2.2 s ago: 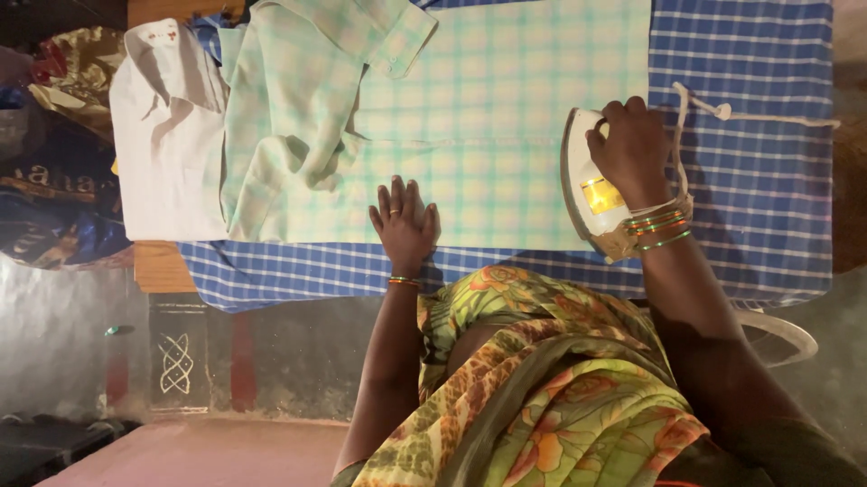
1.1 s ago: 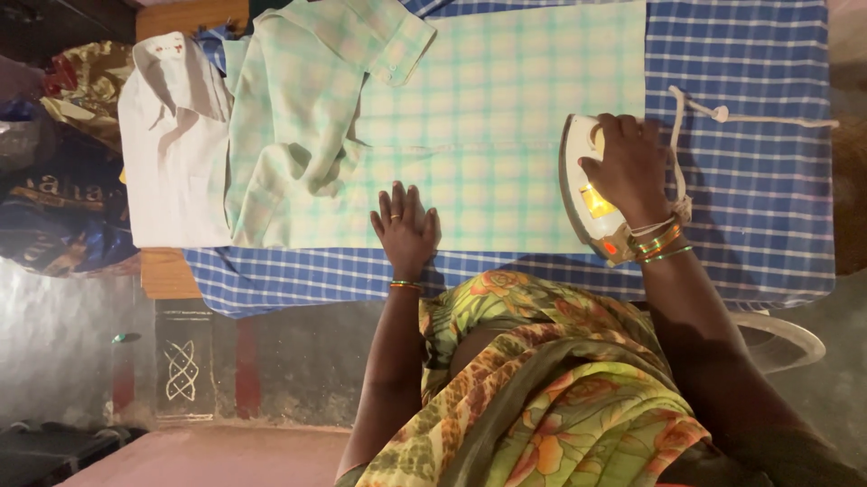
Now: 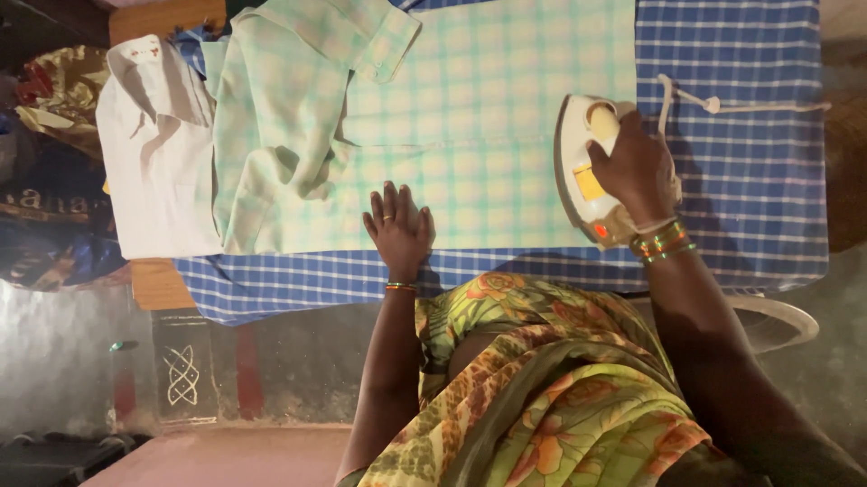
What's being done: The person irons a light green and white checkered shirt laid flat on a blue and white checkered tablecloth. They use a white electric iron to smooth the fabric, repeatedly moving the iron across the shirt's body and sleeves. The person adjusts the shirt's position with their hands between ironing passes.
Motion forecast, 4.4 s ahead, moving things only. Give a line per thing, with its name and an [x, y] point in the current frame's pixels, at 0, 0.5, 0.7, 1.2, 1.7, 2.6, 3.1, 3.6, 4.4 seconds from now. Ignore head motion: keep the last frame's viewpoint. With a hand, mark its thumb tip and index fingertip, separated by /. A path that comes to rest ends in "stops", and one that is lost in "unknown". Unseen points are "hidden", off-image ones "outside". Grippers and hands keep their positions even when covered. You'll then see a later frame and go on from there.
white electric iron: [599, 169] [607, 169] [624, 187] [618, 195] [612, 193] [594, 177] [583, 215] [560, 195] [542, 158]
left hand: [424, 209]/[403, 185] [430, 216]/[408, 187] [425, 216]/[404, 187] [419, 209]/[398, 179] [446, 194]/[425, 155] [440, 194]/[424, 157] stops
right hand: [591, 147]/[623, 127] [600, 143]/[636, 128] [619, 163]/[657, 145] [617, 174]/[651, 165] [605, 177]/[631, 160] [596, 149]/[632, 140] [574, 197]/[598, 178] [548, 177]/[570, 164] [535, 131]/[567, 122]

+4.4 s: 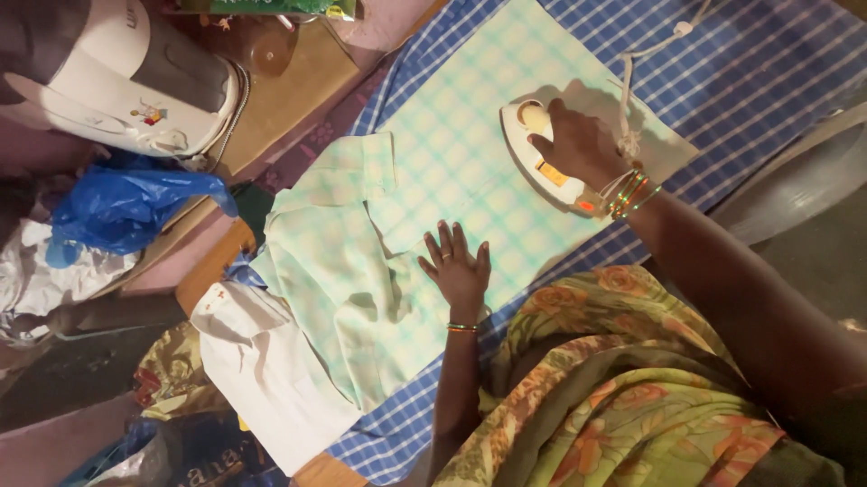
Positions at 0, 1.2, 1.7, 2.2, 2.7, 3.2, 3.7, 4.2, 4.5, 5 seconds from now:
white electric iron: [554, 156] [567, 165] [571, 147] [629, 175] [615, 143] [599, 134] [600, 178] [589, 194] [561, 199] [533, 193]
left hand: [485, 244]/[455, 225] [485, 245]/[456, 225] [486, 245]/[457, 224] [485, 244]/[456, 225] [483, 245]/[455, 225] [485, 249]/[456, 229] [476, 262]/[440, 245] [457, 258]/[431, 245] [438, 255]/[421, 241] [416, 253]/[414, 246]
right hand: [532, 139]/[554, 113] [547, 157]/[557, 132] [547, 137]/[558, 106] [613, 154]/[637, 128] [599, 121]/[623, 92] [580, 112]/[605, 76] [587, 180]/[581, 144] [593, 206]/[574, 172] [563, 211]/[547, 178] [531, 204]/[518, 169]

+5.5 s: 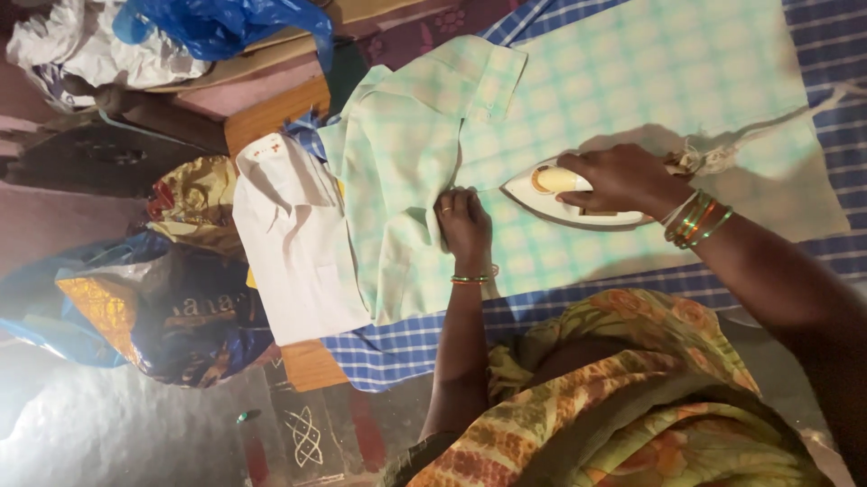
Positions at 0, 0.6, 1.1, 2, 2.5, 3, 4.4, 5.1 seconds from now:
white electric iron: [577, 191] [565, 188] [586, 201] [634, 220] [681, 213] [683, 210] [779, 180] [720, 228]
left hand: [472, 197]/[472, 190] [470, 196]/[469, 189] [471, 197]/[471, 191] [545, 205]/[529, 178] [590, 194]/[591, 181] [631, 230]/[608, 184] [636, 246]/[609, 192] [534, 266]/[505, 235]
right hand: [565, 203]/[563, 164] [547, 191]/[552, 156] [566, 195]/[582, 157] [618, 211]/[644, 182] [670, 194]/[703, 175] [670, 186]/[701, 162] [776, 147]/[817, 130] [722, 248]/[717, 199]

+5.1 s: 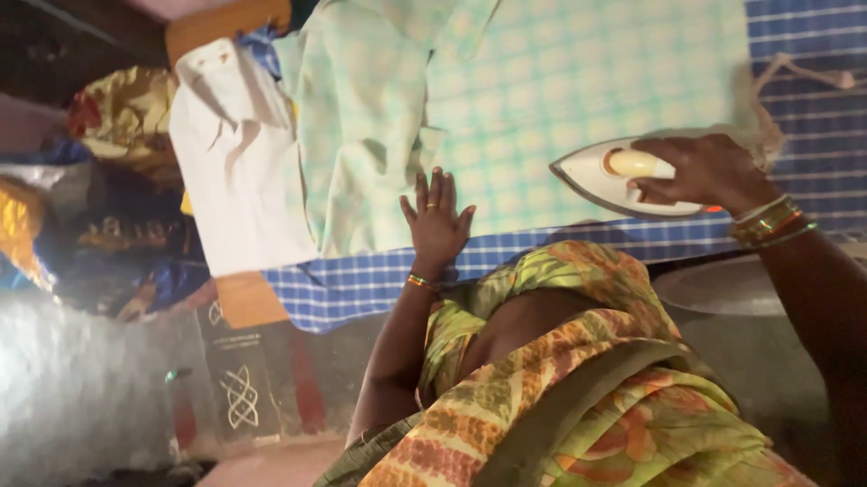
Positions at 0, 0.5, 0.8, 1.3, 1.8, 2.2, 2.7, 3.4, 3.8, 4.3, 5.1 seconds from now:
white electric iron: [637, 176] [606, 186] [592, 183] [563, 176] [529, 184] [470, 196] [437, 208] [400, 217] [394, 220] [401, 212] [426, 203]
left hand: [472, 207]/[447, 176] [367, 245]/[338, 254] [349, 236]/[332, 246] [342, 230]/[335, 237] [343, 230]/[336, 238] [337, 231]/[333, 239] [328, 232]/[332, 237] [319, 233]/[329, 237] [319, 233]/[326, 237] [323, 233]/[325, 235] [385, 213]/[367, 199]
right hand: [637, 193]/[637, 150] [611, 213]/[601, 167] [600, 209]/[591, 164] [566, 194]/[559, 151] [532, 204]/[523, 164] [464, 208]/[452, 174] [433, 214]/[422, 182] [390, 224]/[381, 195] [381, 226]/[378, 193] [385, 212]/[384, 187] [406, 196]/[414, 169]

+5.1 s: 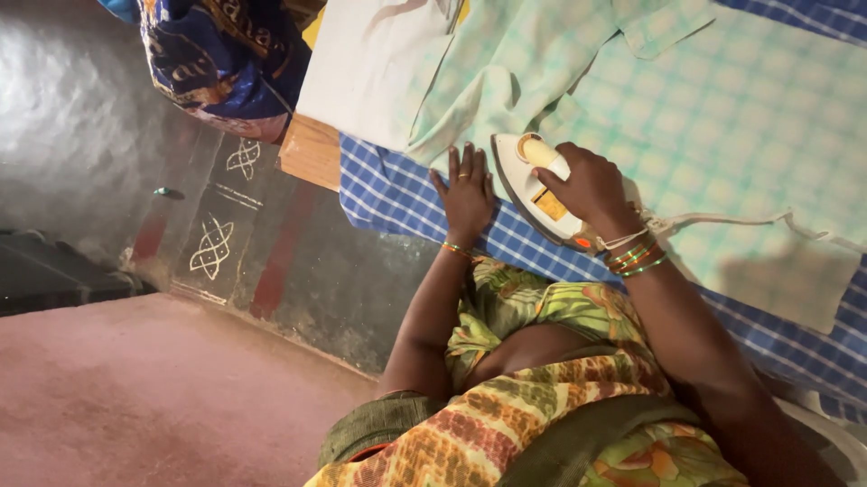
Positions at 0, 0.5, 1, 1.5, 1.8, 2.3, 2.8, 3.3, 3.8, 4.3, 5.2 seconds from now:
white electric iron: [545, 191] [544, 187] [575, 204] [582, 207] [580, 199] [597, 215] [599, 203] [597, 155] [601, 139] [608, 181] [609, 160]
left hand: [488, 175]/[480, 151] [482, 175]/[476, 149] [491, 172]/[473, 145] [499, 172]/[471, 145] [499, 171]/[472, 144] [529, 188]/[526, 154] [533, 194]/[537, 170] [536, 193]/[539, 172] [535, 188]/[537, 167] [537, 189]/[538, 169] [539, 194]/[535, 170]
right hand: [534, 172]/[556, 155] [539, 175]/[555, 154] [569, 182]/[595, 167] [581, 189]/[606, 171] [580, 178]/[603, 166] [602, 197]/[627, 188] [601, 183]/[628, 176] [599, 123]/[627, 117] [602, 103]/[630, 102] [608, 152]/[640, 148] [610, 130]/[638, 121]

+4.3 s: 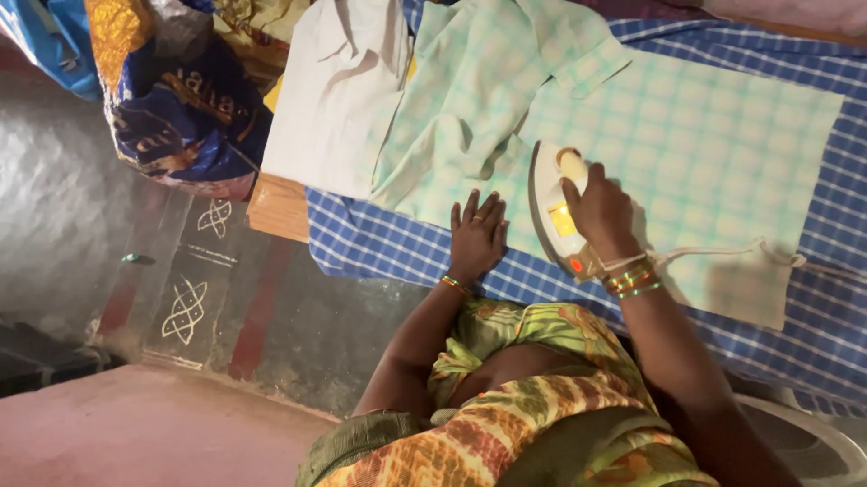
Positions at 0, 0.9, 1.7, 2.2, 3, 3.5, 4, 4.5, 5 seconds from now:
white electric iron: [568, 208] [565, 189] [583, 220] [587, 227] [594, 198] [608, 235] [614, 255] [611, 239] [605, 232]
left hand: [504, 221]/[502, 202] [506, 226]/[500, 204] [506, 227]/[500, 201] [505, 225]/[499, 199] [507, 225]/[501, 202] [506, 228]/[499, 204] [534, 240]/[523, 209] [539, 239]/[530, 210] [537, 242]/[530, 212]
right hand: [563, 183]/[591, 176] [562, 163]/[586, 152] [582, 193]/[610, 183] [587, 204]/[614, 199] [594, 166]/[617, 157] [612, 209]/[637, 203] [619, 233]/[644, 226] [616, 218]/[639, 208] [608, 207]/[634, 199]

